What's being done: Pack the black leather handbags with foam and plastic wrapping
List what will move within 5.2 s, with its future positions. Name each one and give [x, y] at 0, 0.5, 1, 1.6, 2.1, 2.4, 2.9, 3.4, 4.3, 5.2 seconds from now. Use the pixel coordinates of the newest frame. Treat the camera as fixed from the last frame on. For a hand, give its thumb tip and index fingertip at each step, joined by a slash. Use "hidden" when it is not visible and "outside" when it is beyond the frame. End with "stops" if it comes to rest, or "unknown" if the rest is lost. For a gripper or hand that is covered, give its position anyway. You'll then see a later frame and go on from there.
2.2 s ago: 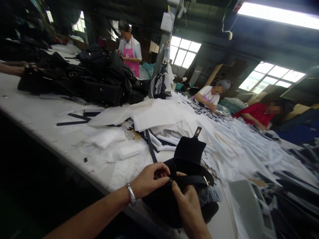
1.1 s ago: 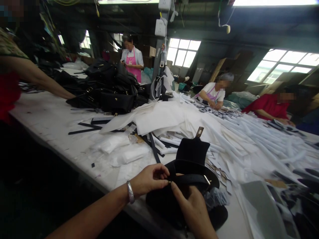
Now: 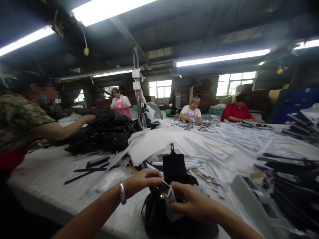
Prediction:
black leather handbag: [178, 207] [176, 203] [175, 203] [176, 201] [175, 203] [174, 201] [171, 204] [176, 198] [177, 203] [178, 206]
crinkled clear plastic sleeve: [171, 202] [175, 186] [182, 183] [183, 177] [186, 186] [187, 178] [183, 182] [180, 176] [180, 179] [180, 181]
left hand: [163, 179]/[164, 183] [156, 187]/[167, 193] [160, 180]/[165, 191] [168, 182]/[167, 186] [172, 188]/[173, 187] [171, 183]/[171, 183] [174, 185]/[172, 177] [164, 173]/[167, 174] [169, 185]/[174, 177] [159, 197]/[168, 193]
right hand: [171, 204]/[165, 197] [179, 185]/[177, 183] [187, 182]/[182, 178] [189, 175]/[183, 170] [188, 198]/[178, 188] [185, 186]/[177, 176] [181, 192]/[168, 177] [184, 182]/[173, 173] [182, 189]/[172, 175] [191, 190]/[179, 178]

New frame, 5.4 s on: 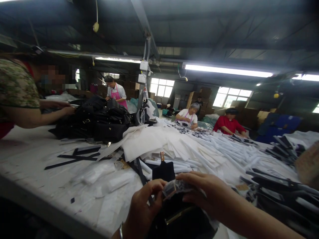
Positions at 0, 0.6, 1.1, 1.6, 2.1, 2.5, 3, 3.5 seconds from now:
black leather handbag: [180, 216] [186, 222] [179, 220] [181, 213] [176, 218] [187, 218] [192, 217] [197, 218]
crinkled clear plastic sleeve: [178, 187] [183, 203] [176, 195] [204, 214] [201, 213] [199, 194] [203, 196] [200, 192]
left hand: [160, 193]/[163, 196] [176, 205]/[176, 188] [175, 198]/[177, 191] [173, 198]/[183, 197] [169, 197]/[179, 200] [162, 198]/[170, 195] [165, 191]/[172, 190] [175, 183]/[175, 170]
right hand: [190, 194]/[178, 181] [184, 202]/[175, 197] [187, 204]/[173, 195] unknown

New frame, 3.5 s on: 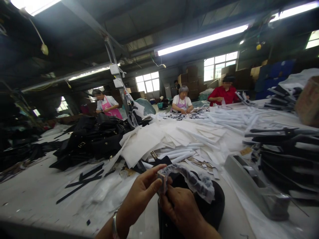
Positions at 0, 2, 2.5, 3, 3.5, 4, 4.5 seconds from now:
black leather handbag: [189, 202] [171, 195] [174, 195] [183, 201] [182, 206] [195, 211] [201, 218]
crinkled clear plastic sleeve: [189, 177] [189, 185] [182, 176] [182, 169] [172, 170] [173, 165] [185, 176]
right hand: [162, 192]/[162, 198] [206, 148]/[185, 148] [200, 147]/[182, 151] [198, 143]/[176, 152] [199, 167]/[186, 155] [200, 150]/[191, 143] [206, 156]/[196, 153]

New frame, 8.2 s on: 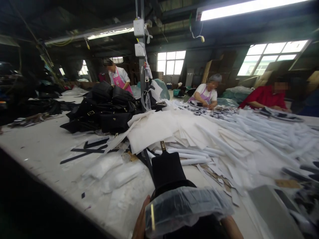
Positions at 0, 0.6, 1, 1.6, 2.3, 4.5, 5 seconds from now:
black leather handbag: [182, 216] outside outside [195, 232] [194, 228] [177, 195] [179, 197]
crinkled clear plastic sleeve: [188, 204] [195, 156] [198, 170] [195, 170] [196, 168] [198, 172] [198, 169]
left hand: [150, 215]/[155, 202] [165, 196]/[175, 202] [162, 209]/[165, 193] outside/[198, 238] outside outside [148, 185]/[147, 178]
right hand: [209, 197]/[200, 187] [250, 225]/[229, 212] outside/[255, 236] outside/[204, 231] outside outside/[176, 238] outside

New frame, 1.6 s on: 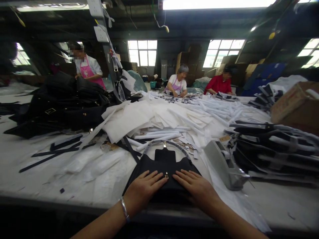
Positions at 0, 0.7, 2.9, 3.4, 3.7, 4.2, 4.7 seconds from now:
black leather handbag: [167, 179] [167, 178] [152, 160] [154, 161] [155, 163] [155, 163] [152, 164]
narrow clear plastic sleeve: hidden hidden hidden [122, 176] [124, 173] [119, 185] [140, 212]
left hand: [156, 188]/[168, 180] [154, 198]/[166, 192] [146, 195]/[154, 189] [130, 164]/[129, 159] [130, 161]/[129, 159] [125, 180]/[125, 177] [145, 204]/[147, 201]
right hand: [185, 191]/[173, 177] [188, 199]/[172, 185] [150, 191]/[154, 189] [151, 193]/[154, 194] [152, 193]/[154, 195] [151, 193]/[150, 193] [148, 197]/[154, 208]

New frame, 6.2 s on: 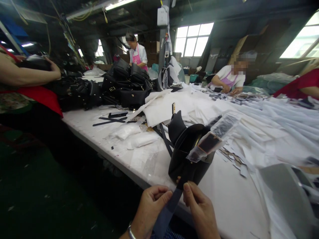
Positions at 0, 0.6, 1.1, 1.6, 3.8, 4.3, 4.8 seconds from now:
crinkled clear plastic sleeve: [216, 136] [211, 134] [212, 135] [213, 140] hidden hidden [201, 137]
narrow clear plastic sleeve: [167, 211] [180, 183] [178, 180] [184, 179] hidden hidden [183, 177]
piece of clear tape: hidden hidden hidden hidden outside outside [299, 237]
left hand: [173, 192]/[172, 193] [185, 166]/[184, 165] [181, 173]/[180, 172] [180, 177]/[184, 174] unknown
right hand: [185, 185]/[181, 196] [189, 171]/[185, 173] [187, 169]/[184, 177] [186, 169]/[188, 184] outside outside [303, 238]/[292, 237]

